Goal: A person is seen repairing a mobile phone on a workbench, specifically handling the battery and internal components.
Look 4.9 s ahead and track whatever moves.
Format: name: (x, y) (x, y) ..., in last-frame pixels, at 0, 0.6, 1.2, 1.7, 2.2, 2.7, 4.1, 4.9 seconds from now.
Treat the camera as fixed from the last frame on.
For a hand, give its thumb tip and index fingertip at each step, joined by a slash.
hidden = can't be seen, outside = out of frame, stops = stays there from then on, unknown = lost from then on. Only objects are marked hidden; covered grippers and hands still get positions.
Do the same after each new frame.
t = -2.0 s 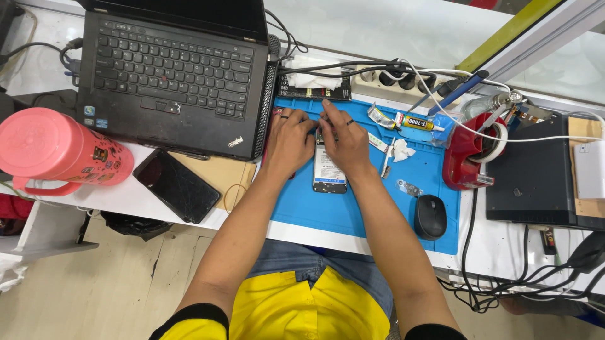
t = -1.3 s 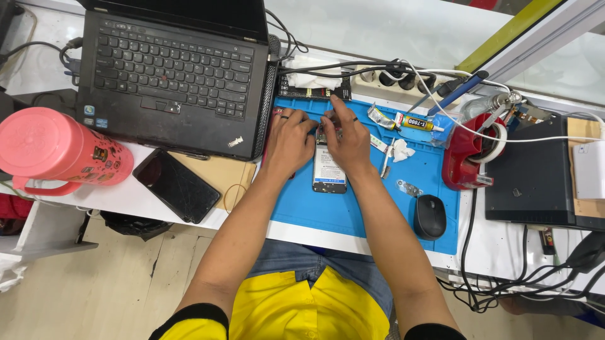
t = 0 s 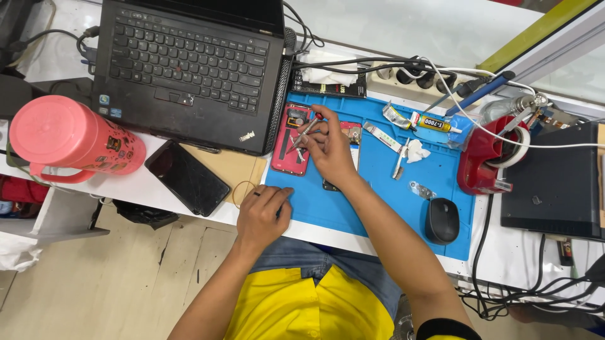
small silver screwdriver with red cap: (307, 129) (318, 126) (379, 107) (369, 109) (382, 108) (378, 112) (376, 116) (367, 117)
left hand: (283, 196)/(292, 191) (284, 194)/(294, 188) (338, 132)/(338, 121) (332, 127)/(334, 124) stops
right hand: (306, 138)/(313, 106) (314, 131)/(330, 100) (380, 107)/(406, 89) (368, 110)/(397, 89) (378, 110)/(413, 86) (371, 115)/(407, 89) (369, 119)/(405, 94) (359, 124)/(386, 97)

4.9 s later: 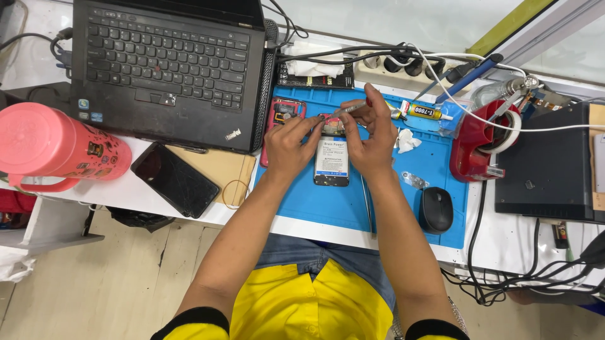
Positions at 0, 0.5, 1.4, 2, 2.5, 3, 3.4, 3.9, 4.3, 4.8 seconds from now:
small silver screwdriver with red cap: (353, 108) (350, 106) (350, 110) (365, 105) (365, 111) (361, 114) (359, 115) (364, 110) (363, 103) hidden
left hand: (320, 122)/(322, 120) (321, 124)/(323, 123) (319, 122)/(319, 120) (345, 118)/(346, 117) (339, 122)/(348, 119) (337, 128)/(349, 120) (337, 129)/(347, 120) (313, 133)/(325, 121) (259, 112)/(275, 96) (242, 110)/(259, 94)
right hand: (345, 115)/(370, 86) (354, 112)/(379, 81) (349, 116)/(368, 88) (372, 102)/(385, 74) (368, 104)/(375, 77) (365, 105)/(370, 78) (363, 106)/(365, 80) stops

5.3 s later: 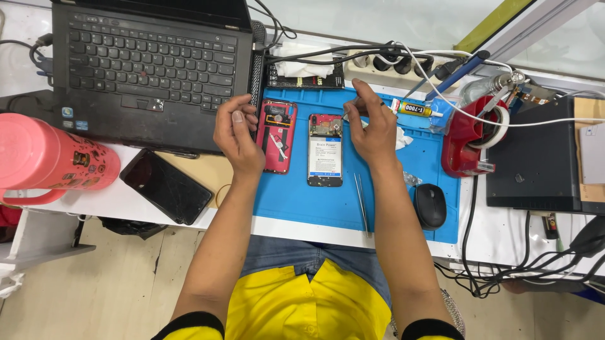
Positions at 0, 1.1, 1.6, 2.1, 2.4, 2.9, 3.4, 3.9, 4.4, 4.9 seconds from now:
small silver screwdriver with red cap: hidden hidden (302, 162) (279, 193) (283, 208) stops
thin silver metal bracket: (279, 146) (279, 146) (279, 146) (279, 146) (290, 143) (308, 137) (324, 132) (328, 133) stops
left hand: (233, 114)/(249, 99) (237, 115)/(251, 99) (251, 122)/(257, 107) (249, 120)/(257, 107) (257, 120)/(263, 107) (260, 120)/(268, 107) (309, 132)/(314, 126) (315, 143)/(323, 133) stops
right hand: (349, 105)/(355, 81) (352, 105)/(360, 78) (304, 178)/(297, 146) (282, 183)/(284, 176) (284, 152)/(283, 146) (280, 155)/(278, 145) (347, 131)/(337, 128) (347, 130)/(337, 125) (353, 126)/(349, 122) (354, 140)/(337, 136)

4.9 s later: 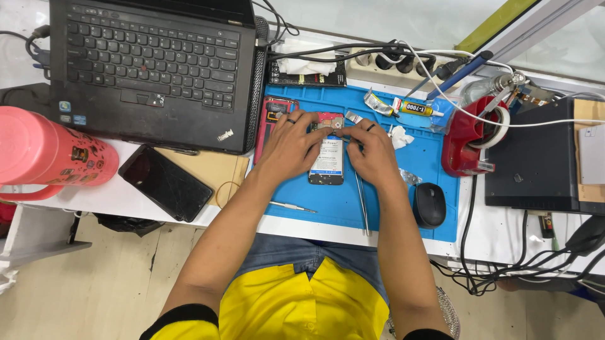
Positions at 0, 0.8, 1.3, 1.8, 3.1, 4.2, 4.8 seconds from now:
thin silver metal bracket: (333, 134) (333, 135) (329, 132) (323, 132) (326, 133) (326, 133) (320, 132)
left hand: (317, 141)/(329, 133) (317, 143)/(328, 137) (313, 137)/(323, 126) (307, 128)/(311, 128) (309, 138)/(316, 135) (308, 139)/(316, 136) (302, 134)/(312, 129)
right hand: (355, 138)/(339, 134) (358, 139)/(342, 134) (352, 139)/(338, 128) (337, 133)/(336, 120) (354, 141)/(337, 134) (353, 140)/(334, 133) (347, 142)/(328, 132)

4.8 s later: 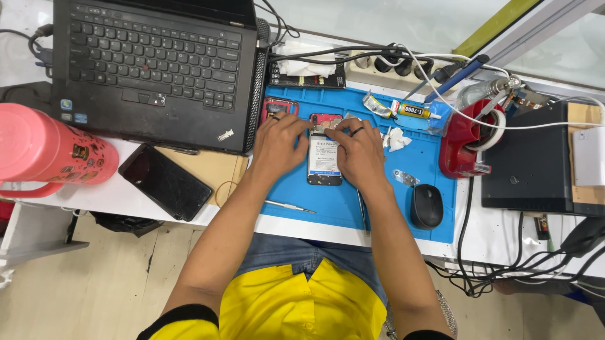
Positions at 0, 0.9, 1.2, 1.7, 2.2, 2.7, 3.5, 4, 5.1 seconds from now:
left hand: (302, 135)/(311, 130) (299, 136)/(308, 131) (301, 136)/(310, 131) (303, 139)/(313, 133) (306, 141)/(314, 136) (306, 141)/(314, 136) (306, 140)/(318, 135) (299, 129)/(311, 116) (289, 114)/(304, 104)
right hand: (346, 143)/(327, 134) (347, 146)/(327, 135) (347, 146)/(327, 136) (359, 143)/(338, 134) (357, 142)/(338, 131) (349, 143)/(330, 133) (352, 143)/(332, 133) (349, 141)/(333, 134) (361, 133)/(343, 124)

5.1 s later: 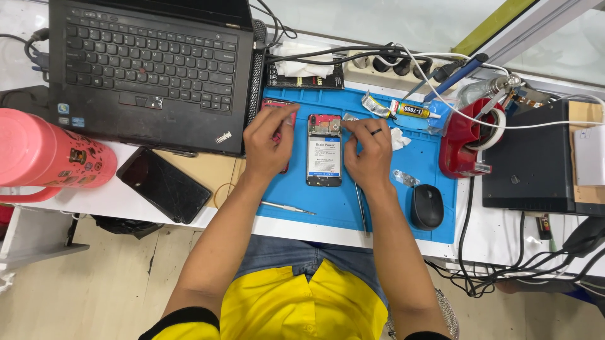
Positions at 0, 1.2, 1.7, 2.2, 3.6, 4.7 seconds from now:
right hand: (359, 134)/(341, 125) (360, 129)/(344, 119) (349, 140)/(332, 131) (349, 140)/(330, 132) (346, 142)/(329, 134) (358, 135)/(341, 128)

